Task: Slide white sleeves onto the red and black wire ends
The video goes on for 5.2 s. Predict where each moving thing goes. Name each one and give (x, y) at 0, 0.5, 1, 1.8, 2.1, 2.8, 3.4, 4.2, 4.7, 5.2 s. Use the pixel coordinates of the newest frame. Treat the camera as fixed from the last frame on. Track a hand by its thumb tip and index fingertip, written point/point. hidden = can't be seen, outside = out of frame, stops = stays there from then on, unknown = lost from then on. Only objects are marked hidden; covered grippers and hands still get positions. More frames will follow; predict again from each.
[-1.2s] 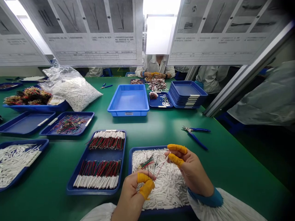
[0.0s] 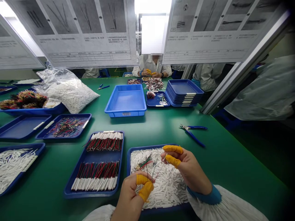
red, black and green wire set: (152, 174) (153, 176) (152, 175) (151, 172) (153, 179) (157, 184) (154, 177) stops
white sleeve: (164, 158) (163, 161) (158, 180) hidden hidden hidden hidden hidden hidden hidden
white sleeve: hidden hidden hidden (157, 167) (158, 185) hidden hidden hidden hidden hidden
white sleeve: hidden hidden hidden hidden (165, 158) (162, 166) (158, 174) hidden hidden hidden
left hand: (151, 185)/(155, 185) (152, 189)/(158, 190) (153, 188)/(157, 189) (155, 180)/(156, 187) (160, 191)/(160, 193) (158, 199)/(161, 202) (155, 186)/(159, 191) (159, 188)/(160, 196) (160, 191)/(160, 203) (157, 185)/(155, 194)
right hand: (164, 156)/(164, 150) (165, 157)/(164, 150) (165, 158)/(163, 150) (153, 177)/(152, 170) (165, 156)/(165, 147) (162, 164)/(160, 152) (156, 179)/(154, 177) (152, 186)/(155, 182) (154, 186)/(156, 184) (153, 182)/(157, 185)

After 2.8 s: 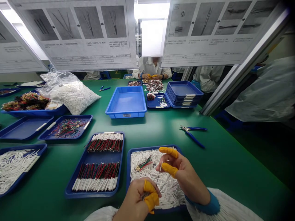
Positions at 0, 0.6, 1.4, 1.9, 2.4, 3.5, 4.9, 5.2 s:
red, black and green wire set: (156, 184) (153, 177) (154, 179) (155, 179) (153, 179) (159, 179) (95, 188) (78, 193)
white sleeve: (161, 166) (157, 174) hidden hidden hidden hidden hidden hidden
left hand: (158, 199)/(160, 202) (155, 186)/(159, 191) (158, 188)/(160, 197) (159, 192)/(159, 204) (156, 185)/(155, 194) (155, 191)/(159, 201) (98, 189)/(103, 186) (80, 192)/(84, 188)
right hand: (161, 164)/(160, 153) (156, 179)/(153, 177) (152, 186)/(154, 182) (153, 186)/(155, 185) (153, 182)/(156, 186) (159, 176)/(158, 179) (167, 172)/(164, 168) (164, 173)/(160, 169)

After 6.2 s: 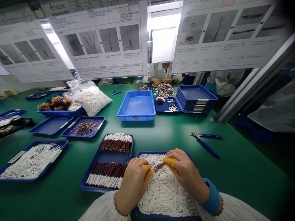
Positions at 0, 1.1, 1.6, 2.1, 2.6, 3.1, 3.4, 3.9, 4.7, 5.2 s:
red, black and green wire set: hidden hidden (147, 179) (164, 172) (161, 173) (160, 173) (160, 175) (165, 178) (155, 177) (157, 176)
small bundle of loose colored wires: (159, 166) (162, 165) (165, 162) stops
left hand: (146, 172)/(152, 174) (151, 173)/(156, 168) (142, 168)/(145, 170) (161, 180)/(161, 182) (163, 183)/(162, 187) (164, 185)/(161, 189) (164, 187)/(160, 192) (168, 191)/(163, 200) (160, 183)/(157, 190) (161, 183)/(158, 190)
right hand: (170, 162)/(163, 165) (175, 162)/(168, 163) (177, 161)/(169, 158) (164, 176)/(163, 176) (160, 178)/(161, 180) (169, 168)/(168, 169) (169, 168)/(168, 168) (169, 167)/(168, 168) (171, 172)/(167, 170) (173, 176)/(170, 179)

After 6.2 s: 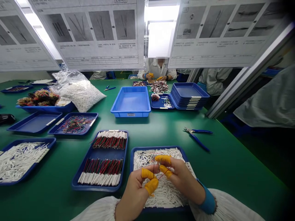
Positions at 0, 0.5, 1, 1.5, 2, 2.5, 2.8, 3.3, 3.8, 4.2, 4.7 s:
red, black and green wire set: (155, 172) (156, 174) (151, 169) (156, 173) (156, 173) (153, 171) (151, 169) (152, 169) (155, 174) (160, 180) (160, 180)
white sleeve: hidden (162, 164) (169, 156) (168, 157) (166, 160) hidden hidden hidden hidden hidden hidden
white sleeve: hidden hidden hidden hidden hidden (167, 161) (168, 157) (166, 161) (159, 180) hidden hidden
left hand: (159, 180)/(160, 174) (160, 182)/(161, 180) (155, 177)/(155, 178) (157, 183)/(159, 181) (157, 182)/(159, 184) (154, 179)/(156, 179) (151, 176)/(153, 176) (153, 176)/(154, 177) (156, 183)/(158, 184) (159, 191)/(159, 195) (158, 192)/(160, 196)
right hand: (161, 167)/(153, 161) (163, 167)/(157, 160) (169, 156)/(168, 148) (169, 157)/(168, 149) (167, 160)/(165, 152) (166, 160)/(163, 152) (169, 157)/(168, 150) (164, 166)/(163, 159) (170, 154)/(168, 146) (167, 158)/(165, 152) (166, 159)/(165, 155)

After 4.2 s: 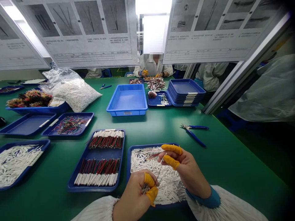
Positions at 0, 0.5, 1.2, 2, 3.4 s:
white sleeve: (163, 158) (163, 160) (161, 165) (159, 165) hidden
left hand: (156, 189)/(156, 193) (155, 190)/(156, 194) (156, 188)/(158, 193) (156, 182)/(158, 185) (159, 181)/(159, 187)
right hand: (164, 156)/(162, 150) (162, 157)/(161, 153) (162, 160)/(160, 156) (159, 171)/(154, 162) (154, 175)/(158, 176)

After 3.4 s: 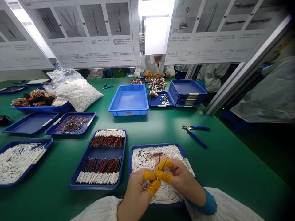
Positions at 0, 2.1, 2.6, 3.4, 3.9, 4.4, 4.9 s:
red, black and green wire set: (158, 172) (157, 179) (121, 184) hidden hidden hidden hidden
red, black and green wire set: hidden hidden hidden hidden hidden (139, 166) (155, 165)
small bundle of loose colored wires: (157, 155) (157, 155) (157, 155) (157, 155) (154, 160) (157, 155) (157, 153)
left hand: (160, 180)/(160, 186) (161, 194)/(158, 186) (122, 183)/(126, 182) (100, 178)/(103, 173) (142, 163)/(148, 155) (140, 160)/(142, 164) (158, 175)/(158, 182)

